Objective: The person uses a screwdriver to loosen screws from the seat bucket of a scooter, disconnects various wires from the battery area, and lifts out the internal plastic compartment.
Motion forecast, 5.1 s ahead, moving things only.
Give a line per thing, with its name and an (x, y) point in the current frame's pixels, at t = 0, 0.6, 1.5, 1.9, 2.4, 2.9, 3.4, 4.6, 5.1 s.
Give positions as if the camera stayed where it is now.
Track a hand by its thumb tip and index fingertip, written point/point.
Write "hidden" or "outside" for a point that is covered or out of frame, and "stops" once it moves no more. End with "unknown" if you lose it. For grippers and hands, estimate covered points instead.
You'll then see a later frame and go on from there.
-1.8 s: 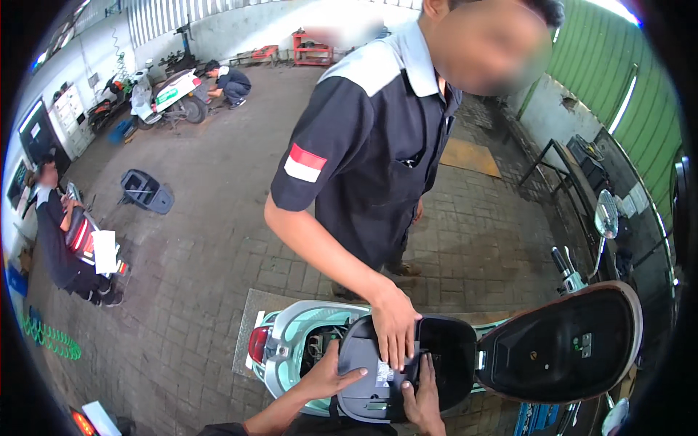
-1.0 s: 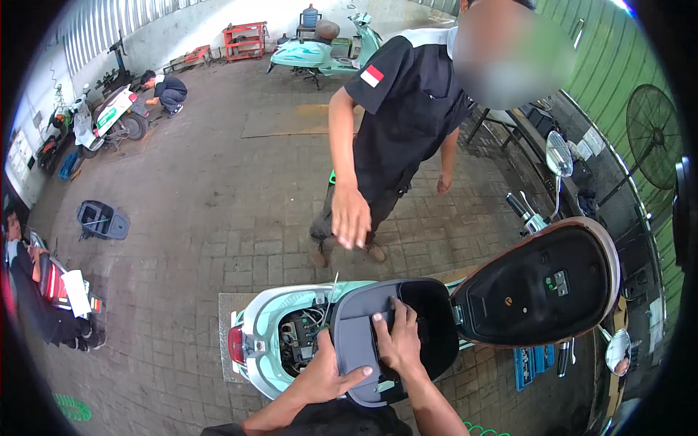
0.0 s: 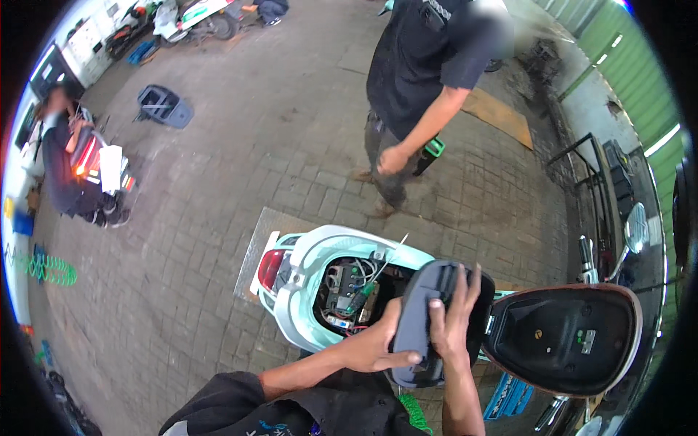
dark grey plastic seat bucket: (434, 322) (448, 311) (447, 319) (422, 311) (415, 310) (414, 310) (400, 305) (407, 308) (409, 312)
long green-handled screwdriver: (370, 284) (370, 284) (320, 253) (317, 275) (366, 268) (320, 329) (257, 319) hidden hidden
right hand: (431, 303)/(459, 268) (426, 394)/(491, 323) (390, 375)/(448, 318) (343, 348)/(389, 291) (340, 320)/(368, 283) (344, 317)/(368, 283) (353, 319)/(376, 284) (354, 320)/(377, 286) (506, 386)/(531, 396)

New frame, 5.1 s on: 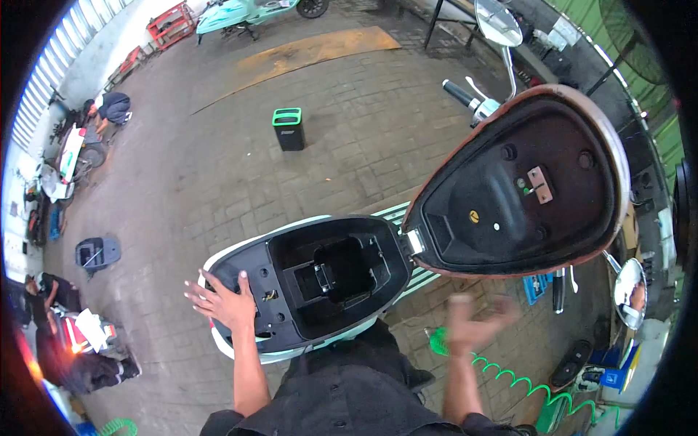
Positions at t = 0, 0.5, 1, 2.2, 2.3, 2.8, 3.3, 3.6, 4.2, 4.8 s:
dark grey plastic seat bucket: (311, 283) (302, 278) (300, 275) (314, 287) (314, 288) (308, 288) (302, 287) (298, 281) (337, 275) (318, 293)
brown hinged scooter seat: (521, 187) (519, 179) (486, 155) (485, 203) (486, 203) (496, 193) (514, 167) (515, 174) (500, 210) (502, 205)
left hand: (240, 274)/(197, 271) (226, 267)/(185, 270) (223, 276)/(191, 282) (256, 285)/(224, 284) (257, 285)/(220, 284) (257, 303)/(210, 279) (233, 301)/(186, 265) (231, 294)/(178, 239) (294, 292)/(261, 222) (229, 372)/(212, 357)
right hand: (461, 298)/(506, 292) (561, 245)/(586, 201) (535, 254)/(599, 176) (523, 262)/(555, 238) (525, 260)/(555, 236) (538, 283)/(579, 253) (599, 259)/(629, 225) (591, 225)/(605, 200) (564, 240)/(587, 224) (492, 296)/(507, 283)

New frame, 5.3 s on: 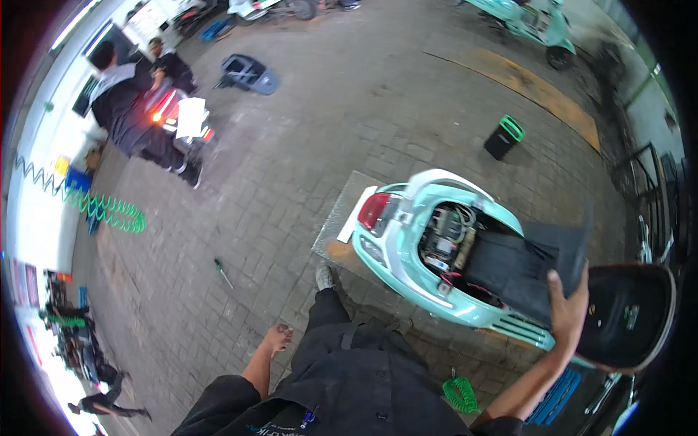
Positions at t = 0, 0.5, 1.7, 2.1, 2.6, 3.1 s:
left hand: (291, 330)/(289, 329) (233, 288)/(236, 289) (341, 89)/(338, 93) (428, 64)/(426, 65) (494, 112)/(493, 113) (499, 139)/(501, 133)
right hand: (551, 274)/(578, 257) (588, 268)/(598, 280) (508, 176)/(524, 184) (490, 147)/(503, 155) (490, 150)/(492, 169) (440, 121)/(430, 130)

